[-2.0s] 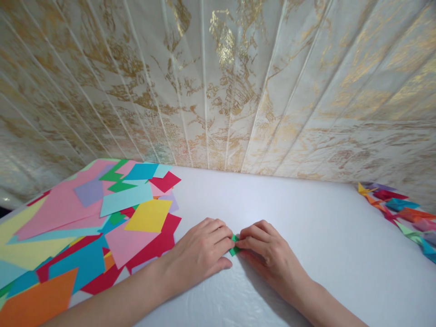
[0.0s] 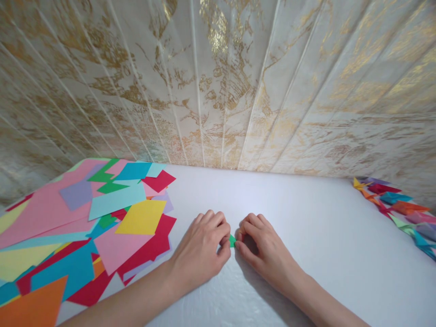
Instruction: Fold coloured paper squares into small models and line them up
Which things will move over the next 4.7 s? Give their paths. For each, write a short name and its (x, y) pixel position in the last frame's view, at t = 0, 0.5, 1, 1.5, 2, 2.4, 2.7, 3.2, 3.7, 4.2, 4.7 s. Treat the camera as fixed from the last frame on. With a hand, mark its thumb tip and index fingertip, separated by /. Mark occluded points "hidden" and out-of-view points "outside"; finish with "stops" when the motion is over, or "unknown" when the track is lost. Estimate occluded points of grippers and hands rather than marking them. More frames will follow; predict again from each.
left hand: (222, 239)/(224, 248) (221, 239)/(226, 240) (222, 239)/(228, 242) (221, 240)/(227, 242) (219, 244)/(226, 243) (208, 246)/(226, 242) (225, 238)/(229, 240) (224, 232)/(221, 237) (225, 225)/(221, 234) (233, 236)/(230, 238) (228, 245)/(235, 234)
right hand: (241, 241)/(239, 246) (241, 240)/(238, 246) (237, 242)/(235, 242) (245, 245)/(234, 241) (239, 244)/(232, 239) (247, 245)/(234, 239) (240, 246)/(231, 244) (233, 240)/(233, 248) (233, 238)/(235, 252) (235, 236)/(237, 246) (236, 235)/(238, 245)

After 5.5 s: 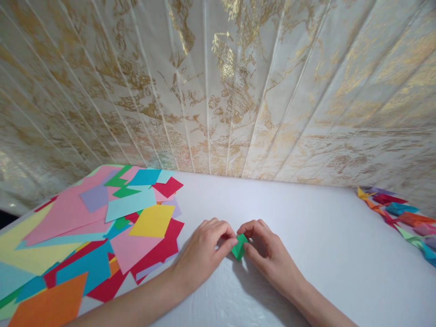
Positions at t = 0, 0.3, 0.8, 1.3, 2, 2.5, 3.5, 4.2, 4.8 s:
left hand: (234, 239)/(232, 246) (225, 235)/(229, 237) (230, 234)/(239, 240) (232, 239)/(239, 246) (236, 246)/(237, 253) (238, 240)/(237, 244) (238, 237)/(237, 239) (244, 239)/(243, 238) (241, 231)/(240, 230)
right hand: (247, 243)/(239, 238) (248, 243)/(234, 243) (254, 245)/(241, 245) (244, 250)/(244, 261) (251, 243)/(248, 253) (249, 238)/(247, 246) (245, 237)/(243, 242) (240, 238)/(243, 243) (243, 233)/(246, 240)

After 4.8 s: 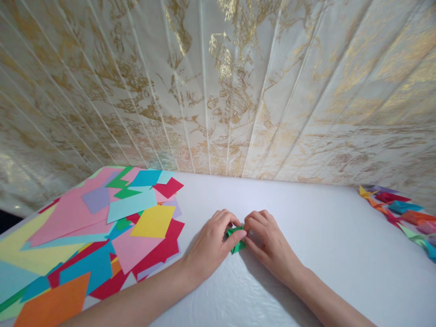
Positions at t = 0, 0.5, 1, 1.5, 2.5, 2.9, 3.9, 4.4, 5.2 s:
green folded paper: (237, 239) (242, 235) (245, 238) (245, 238) (243, 231) (241, 238) (241, 238) (244, 239) (243, 243)
left hand: (242, 231)/(240, 231) (243, 250)/(249, 230) (249, 252)/(250, 237) (250, 235)/(249, 237) (250, 226)/(244, 233) (249, 225)/(244, 238) (256, 234)/(247, 241) (255, 238)/(251, 244) (251, 230)/(249, 247)
right hand: (243, 233)/(246, 240) (250, 234)/(244, 232) (249, 230)/(243, 235) (249, 233)/(241, 232) (250, 222)/(254, 237) (250, 227)/(252, 239) (247, 228)/(250, 234) (246, 230)/(253, 239) (245, 230)/(251, 238)

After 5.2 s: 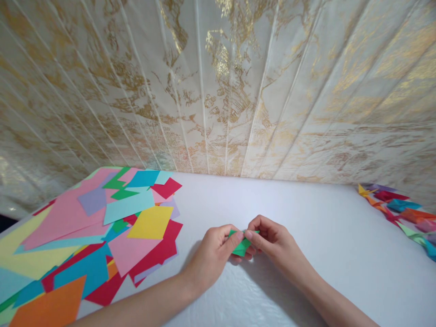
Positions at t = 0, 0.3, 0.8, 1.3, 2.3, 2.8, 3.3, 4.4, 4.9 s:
green folded paper: (241, 243) (242, 241) (244, 239) (246, 239) (237, 258) (239, 255) (237, 255) (244, 226) (246, 241)
left hand: (249, 230)/(248, 247) (253, 243)/(250, 248) (248, 246)/(255, 247) (237, 245)/(245, 245) (232, 259)/(235, 259) (234, 246)/(235, 248) (230, 244)/(235, 246) (249, 236)/(243, 221) (251, 253)/(258, 244)
right hand: (244, 231)/(249, 239) (244, 232)/(252, 241) (254, 224)/(253, 239) (250, 231)/(249, 239) (244, 248)/(244, 259) (245, 242)/(243, 248) (240, 245)/(241, 247) (249, 226)/(254, 234) (248, 235)/(241, 240)

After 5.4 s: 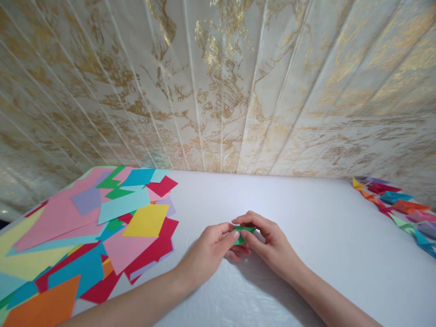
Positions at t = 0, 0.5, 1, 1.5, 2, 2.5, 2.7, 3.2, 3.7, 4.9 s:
green folded paper: (242, 234) (238, 232) (237, 231) (237, 228) (236, 231) (239, 232) (239, 231) (239, 233) (237, 236) (233, 218)
left hand: (245, 230)/(248, 238) (240, 227)/(241, 238) (226, 232)/(236, 226) (226, 255)/(238, 234) (206, 249)/(214, 241) (235, 239)/(233, 237) (234, 236)/(232, 236) (230, 236)/(235, 236) (231, 231)/(235, 236) (229, 217)/(229, 226)
right hand: (243, 231)/(233, 229) (240, 224)/(244, 234) (243, 226)/(245, 231) (244, 225)/(240, 225) (253, 224)/(243, 227) (249, 236)/(240, 238) (247, 232)/(243, 238) (246, 233)/(242, 232) (245, 231)/(244, 235) (261, 210)/(263, 219)

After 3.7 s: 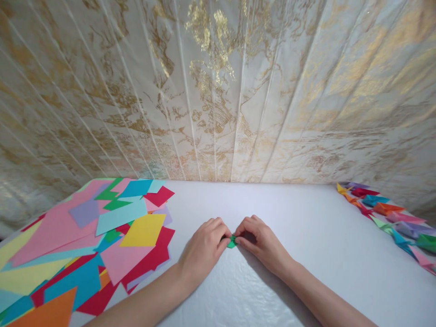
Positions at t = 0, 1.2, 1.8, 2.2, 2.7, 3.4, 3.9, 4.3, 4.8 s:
green folded paper: (232, 242) (227, 224) (235, 233) (233, 229) (233, 231) stops
left hand: (226, 237)/(230, 242) (223, 223)/(223, 231) (229, 231)/(230, 238) (226, 235)/(226, 239) (232, 236)/(231, 239) (236, 234)/(230, 242) (235, 235)/(229, 241) (235, 234)/(232, 240) (231, 227)/(230, 232)
right hand: (239, 237)/(238, 240) (252, 216)/(254, 224) (241, 227)/(243, 235) (240, 226)/(242, 220) (238, 230)/(237, 238) (235, 232)/(239, 235) (236, 230)/(241, 236) (234, 233)/(237, 235) (237, 231)/(241, 243)

